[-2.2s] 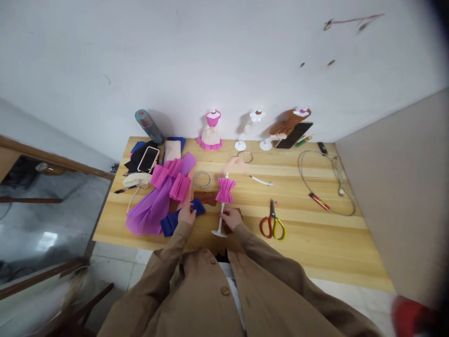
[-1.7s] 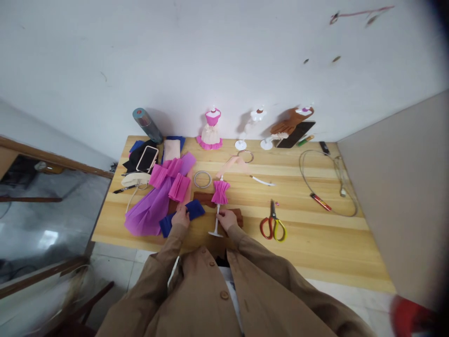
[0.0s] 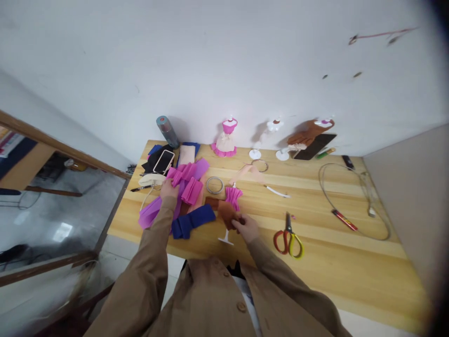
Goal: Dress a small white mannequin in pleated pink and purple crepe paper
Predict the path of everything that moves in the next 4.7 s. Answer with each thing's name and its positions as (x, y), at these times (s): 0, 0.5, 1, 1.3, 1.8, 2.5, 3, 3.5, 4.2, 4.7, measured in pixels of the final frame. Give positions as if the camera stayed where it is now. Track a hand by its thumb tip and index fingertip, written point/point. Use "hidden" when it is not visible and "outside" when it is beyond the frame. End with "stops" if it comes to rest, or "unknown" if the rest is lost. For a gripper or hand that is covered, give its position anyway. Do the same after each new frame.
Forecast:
small white mannequin with pleated pink paper: (232, 201) (231, 207) (286, 289) stops
folded brown crepe paper: (227, 214) (210, 223) stops
pink crepe paper sheet: (182, 173) (179, 170) (304, 241) (339, 232) (322, 237) (309, 229) (303, 234) (301, 236) (307, 236) (304, 233)
left hand: (178, 184)/(175, 183) (166, 171)/(165, 173) (322, 244)/(310, 243) (374, 237)/(358, 224) (355, 233)/(320, 222) (325, 233)/(300, 224) (303, 234)/(280, 227) (302, 242)/(281, 235) (301, 242)/(294, 232) (299, 238)/(284, 229)
right hand: (232, 221)/(232, 221) (227, 227)/(226, 225) (397, 274)/(377, 213) (444, 257)/(429, 237) (402, 245)/(388, 237) (363, 254)/(349, 244) (345, 254)/(341, 251) (342, 254)/(346, 255) (349, 256)/(355, 251) (347, 256)/(352, 248)

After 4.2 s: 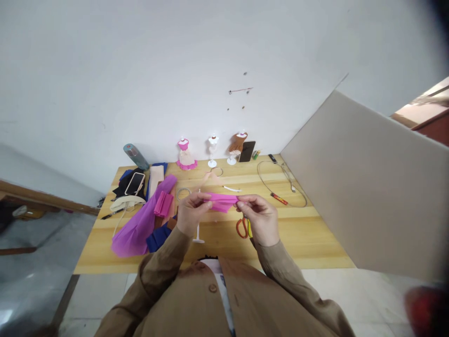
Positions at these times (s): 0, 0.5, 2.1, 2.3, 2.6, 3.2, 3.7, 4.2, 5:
pink crepe paper sheet: (223, 202) (221, 201) (223, 205) (221, 204) (224, 203) (228, 200) (234, 201) (233, 201) (229, 205)
right hand: (235, 202)/(240, 200) (233, 202)/(238, 199) (237, 205)/(240, 202) (237, 204)/(238, 200) (244, 200)/(242, 197) (249, 193)/(250, 197) (254, 197)/(254, 194) (255, 198)/(252, 197) (250, 201)/(248, 198)

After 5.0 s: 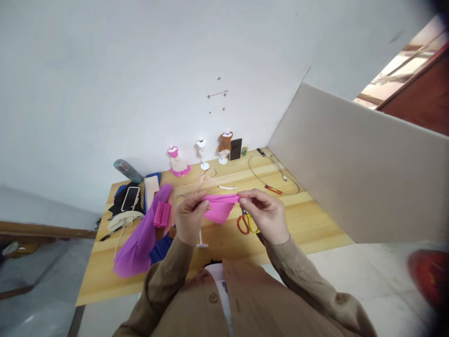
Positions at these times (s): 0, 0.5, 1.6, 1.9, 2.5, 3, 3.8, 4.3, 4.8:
left hand: (210, 202)/(206, 194) (208, 202)/(207, 199) (207, 200)/(206, 198) (209, 201)/(204, 200) (208, 200)/(205, 199) (209, 201)/(205, 199) (208, 202)/(206, 197) (216, 212)/(210, 196) (212, 210)/(209, 200)
right hand: (240, 199)/(237, 196) (240, 200)/(239, 200) (239, 198)/(236, 199) (237, 198)/(240, 200) (236, 198)/(234, 199) (236, 199)/(233, 195) (238, 193)/(235, 197) (231, 202)/(231, 186) (228, 204)/(230, 198)

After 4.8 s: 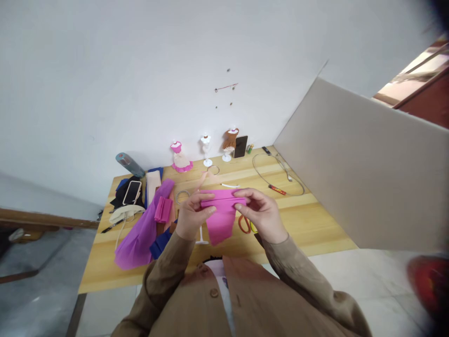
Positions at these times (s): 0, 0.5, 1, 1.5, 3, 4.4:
pink crepe paper sheet: (222, 211) (221, 204) (218, 202) (221, 200) stops
left hand: (217, 208)/(213, 199) (215, 204)/(213, 197) (213, 202)/(203, 201) (217, 214)/(211, 199) unknown

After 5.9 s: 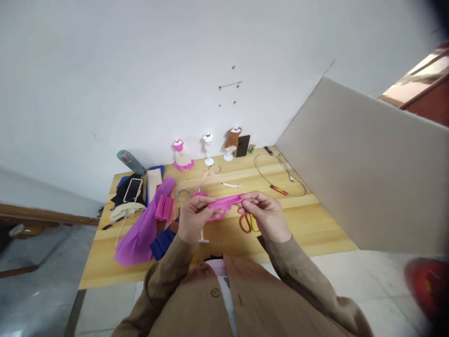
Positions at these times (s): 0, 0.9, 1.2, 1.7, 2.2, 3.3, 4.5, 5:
pink crepe paper sheet: (225, 203) (225, 202) (225, 205) (217, 214) (222, 214) stops
left hand: (219, 206)/(214, 203) (217, 205)/(214, 203) (218, 209)/(214, 211) (213, 217)/(206, 219) (215, 217)/(207, 218) (213, 220)/(208, 221) (212, 218)/(209, 213) (209, 217)/(210, 215)
right hand: (243, 201)/(243, 200) (243, 202)/(244, 201) (241, 205)/(243, 206) (228, 214)/(236, 218) (230, 214)/(238, 216) (232, 216)/(234, 213) (233, 214)/(232, 210) (233, 212)/(236, 216)

